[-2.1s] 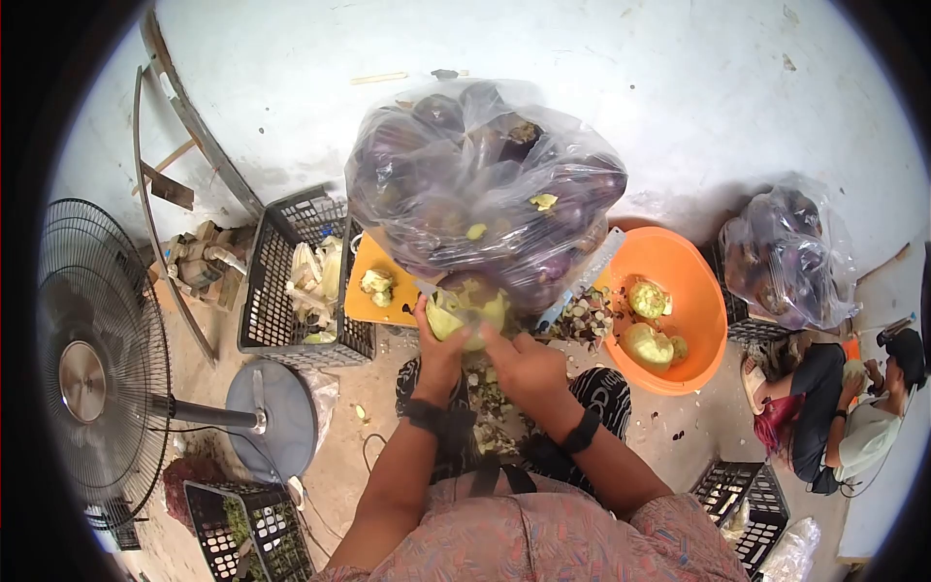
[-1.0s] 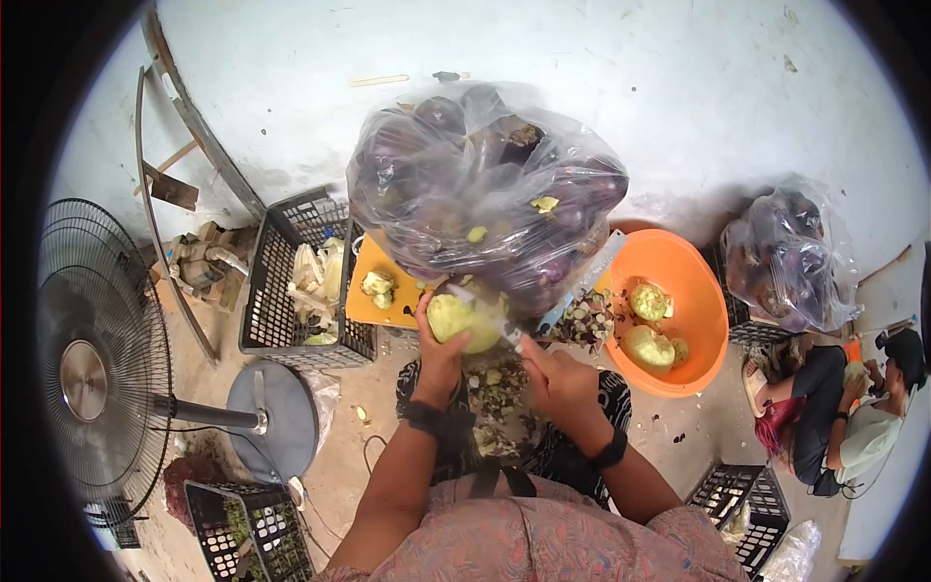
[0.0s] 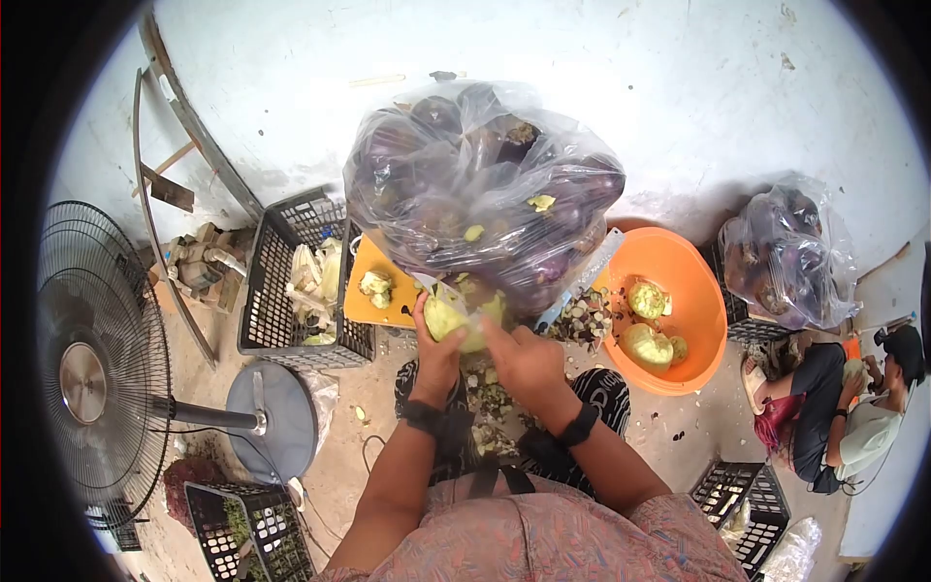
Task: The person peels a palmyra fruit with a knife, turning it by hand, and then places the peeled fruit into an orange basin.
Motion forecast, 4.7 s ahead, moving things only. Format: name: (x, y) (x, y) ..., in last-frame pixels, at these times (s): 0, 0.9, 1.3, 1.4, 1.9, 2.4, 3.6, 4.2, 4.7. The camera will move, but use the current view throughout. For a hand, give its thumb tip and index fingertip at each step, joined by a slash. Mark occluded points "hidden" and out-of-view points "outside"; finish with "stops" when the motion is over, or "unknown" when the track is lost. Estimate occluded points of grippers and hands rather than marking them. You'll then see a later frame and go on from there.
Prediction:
steel peeling knife: (457, 303) (496, 306) (490, 330) (490, 330) (477, 318) (483, 322) (490, 331) (475, 306) (486, 323)
right hand: (493, 344)/(485, 319) (531, 354)/(528, 331) (526, 374)/(519, 353) (525, 374)/(518, 352) (518, 364)/(511, 340) (519, 364)/(514, 341) (526, 374)/(520, 352) (513, 351)/(506, 327) (521, 366)/(516, 343)

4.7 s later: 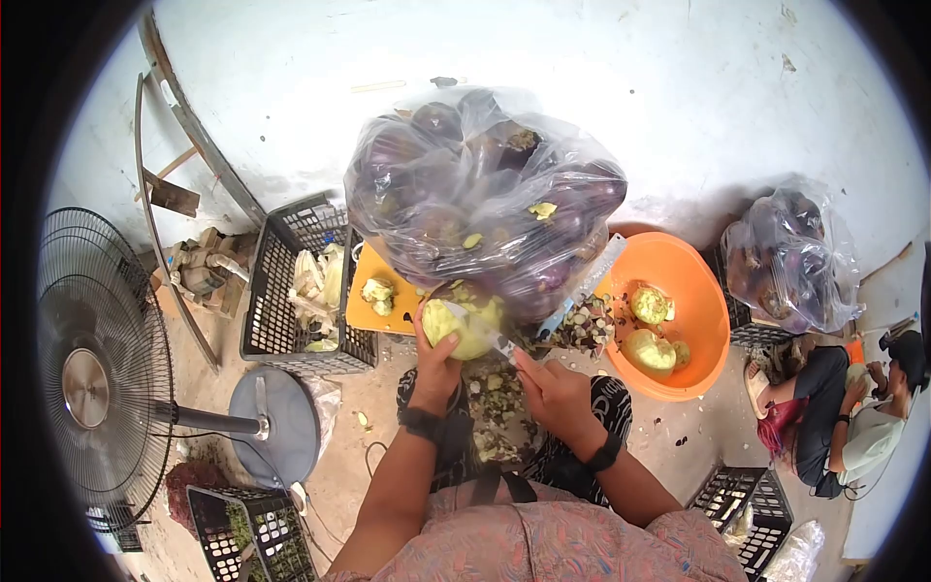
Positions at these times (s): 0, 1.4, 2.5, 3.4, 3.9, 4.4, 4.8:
steel peeling knife: (487, 332) (501, 305) (479, 311) (495, 327) (488, 316) (486, 298) (495, 333)
right hand: (522, 374)/(517, 352) (522, 341)/(522, 319) (516, 353)/(512, 332) (529, 370)/(525, 350) (525, 359)/(521, 339) (512, 328)/(510, 309) (529, 371)/(524, 351)

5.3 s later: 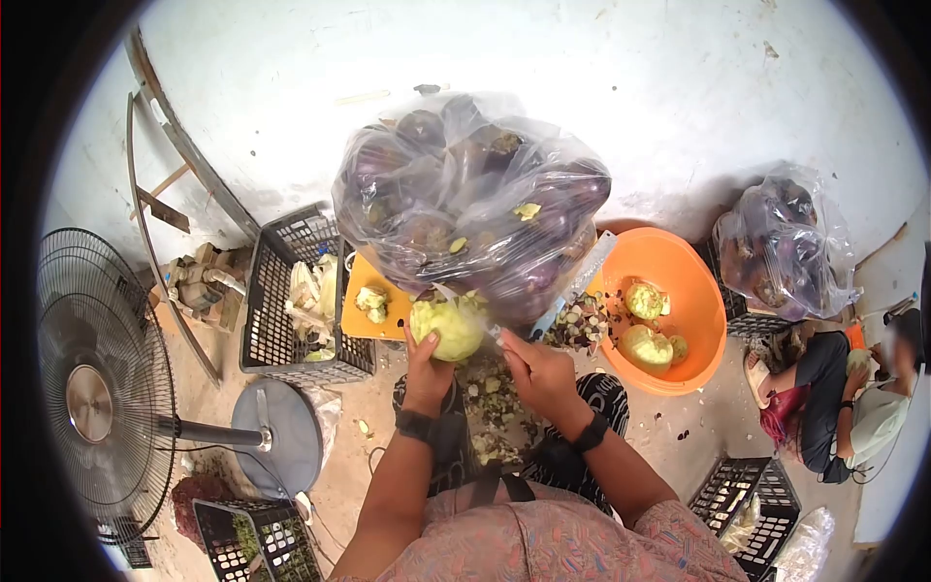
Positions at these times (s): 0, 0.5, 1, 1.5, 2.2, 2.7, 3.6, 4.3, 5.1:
steel peeling knife: (474, 314) (480, 329) (477, 337) (453, 322) (472, 336) (461, 333) (462, 329) (453, 326) (444, 312)
right hand: (506, 354)/(502, 334) (516, 370)/(512, 347) (514, 374)/(507, 352) (494, 361)/(484, 338) (511, 372)/(502, 350) (499, 373)/(491, 350) (504, 373)/(496, 348) (493, 366)/(484, 341) (485, 354)/(474, 328)

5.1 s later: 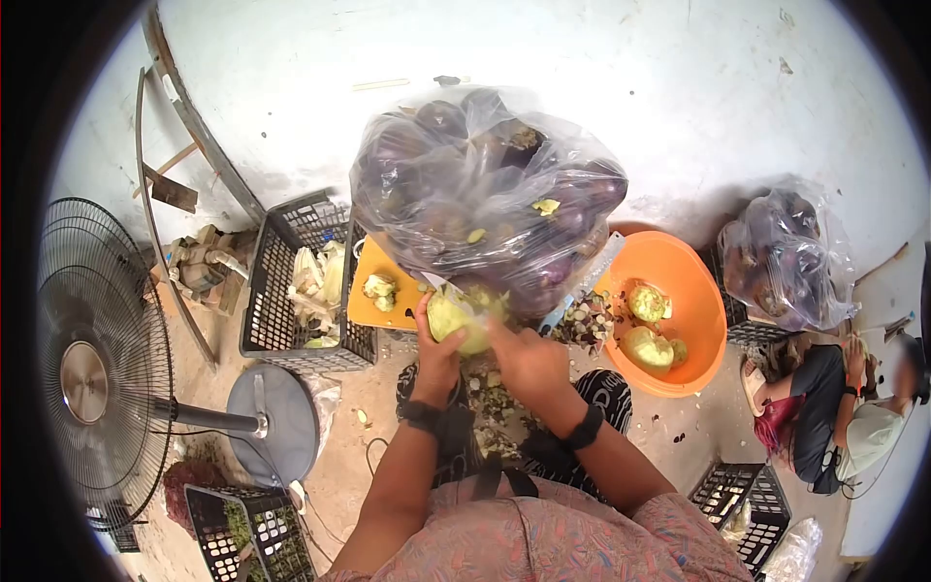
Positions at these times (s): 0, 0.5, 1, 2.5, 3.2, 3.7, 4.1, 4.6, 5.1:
steel peeling knife: (461, 301) (470, 302) (485, 297) (493, 310) (502, 326) (477, 307) (496, 320) (481, 290) (493, 322)
right hand: (500, 345)/(491, 318) (503, 345)/(498, 322) (519, 342)/(516, 317) (525, 351)/(523, 329) (539, 365)/(535, 344) (512, 347)/(508, 324) (529, 363)/(525, 341) (509, 329)/(507, 306) (529, 364)/(525, 343)

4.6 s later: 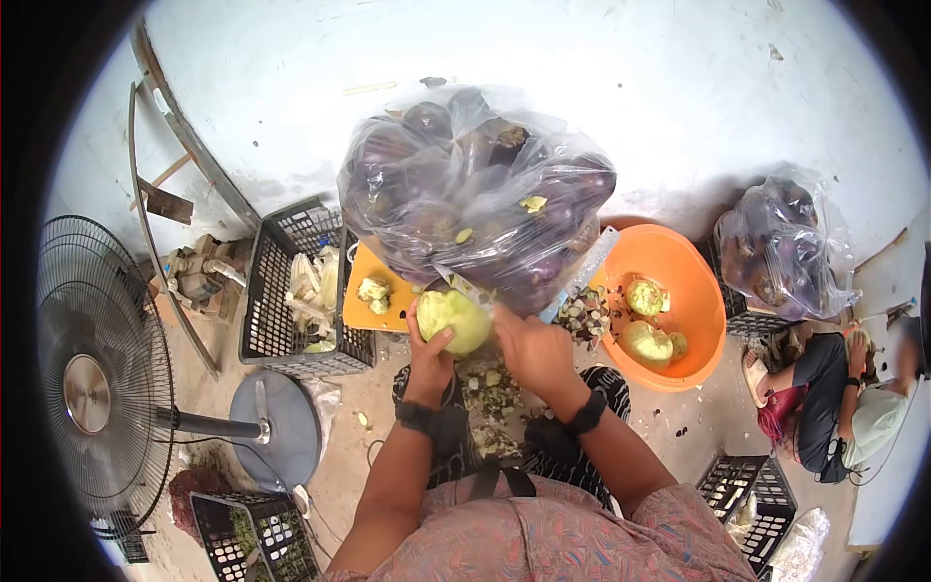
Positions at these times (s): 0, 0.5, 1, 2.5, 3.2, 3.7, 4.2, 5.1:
steel peeling knife: (470, 291) (482, 322) (474, 308) (477, 333) (475, 330) (471, 326) (462, 316) (457, 326)
left hand: (450, 332)/(423, 296) (443, 329)/(423, 295) (443, 329)/(423, 295) (426, 315)/(416, 294) (427, 310)/(417, 292) (426, 311)/(417, 292) (425, 310)/(418, 292) (418, 310)/(422, 290)
right hand: (498, 329)/(496, 306) (520, 363)/(515, 343) (509, 350)/(506, 329) (510, 381)/(505, 356) (508, 374)/(501, 353) (502, 372)/(496, 347) (493, 363)/(486, 337) (493, 375)/(487, 347)

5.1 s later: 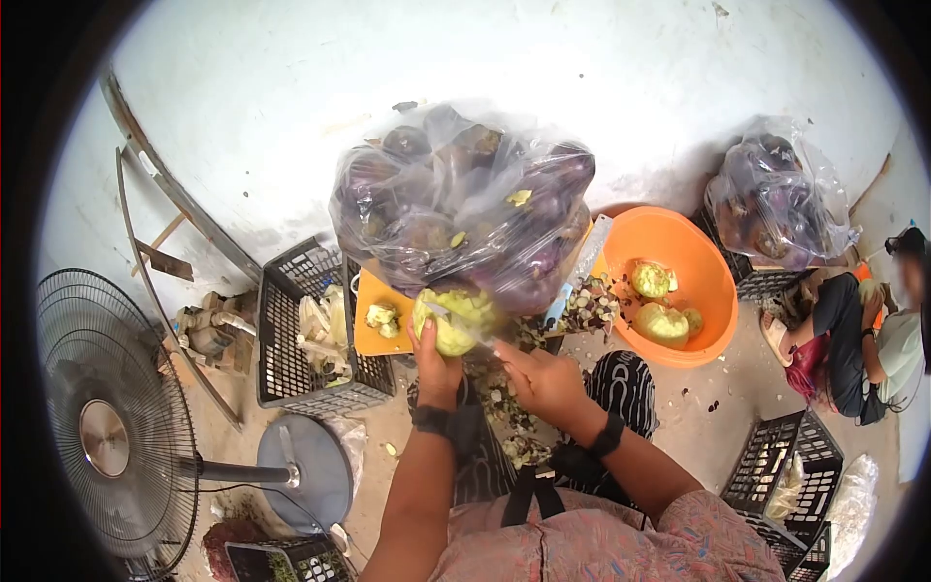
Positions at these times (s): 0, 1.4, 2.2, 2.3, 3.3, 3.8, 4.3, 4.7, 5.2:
steel peeling knife: (464, 326) (458, 306) (451, 290) (451, 289) (478, 293) (480, 320) (457, 311) (455, 289) (462, 316)
left hand: (425, 320)/(426, 302) (425, 320)/(424, 302) (426, 320)/(426, 302) (426, 320)/(426, 301) (431, 319)/(423, 303) (431, 319)/(421, 303) (425, 320)/(424, 301) (425, 318)/(422, 300) (444, 324)/(422, 302)
right hand: (508, 369)/(497, 342) (497, 344)/(486, 320) (485, 328)/(473, 303) (483, 326)/(473, 302) (505, 328)/(498, 308) (520, 363)/(512, 336) (501, 348)/(487, 324) (490, 324)/(478, 301) (507, 352)/(495, 331)

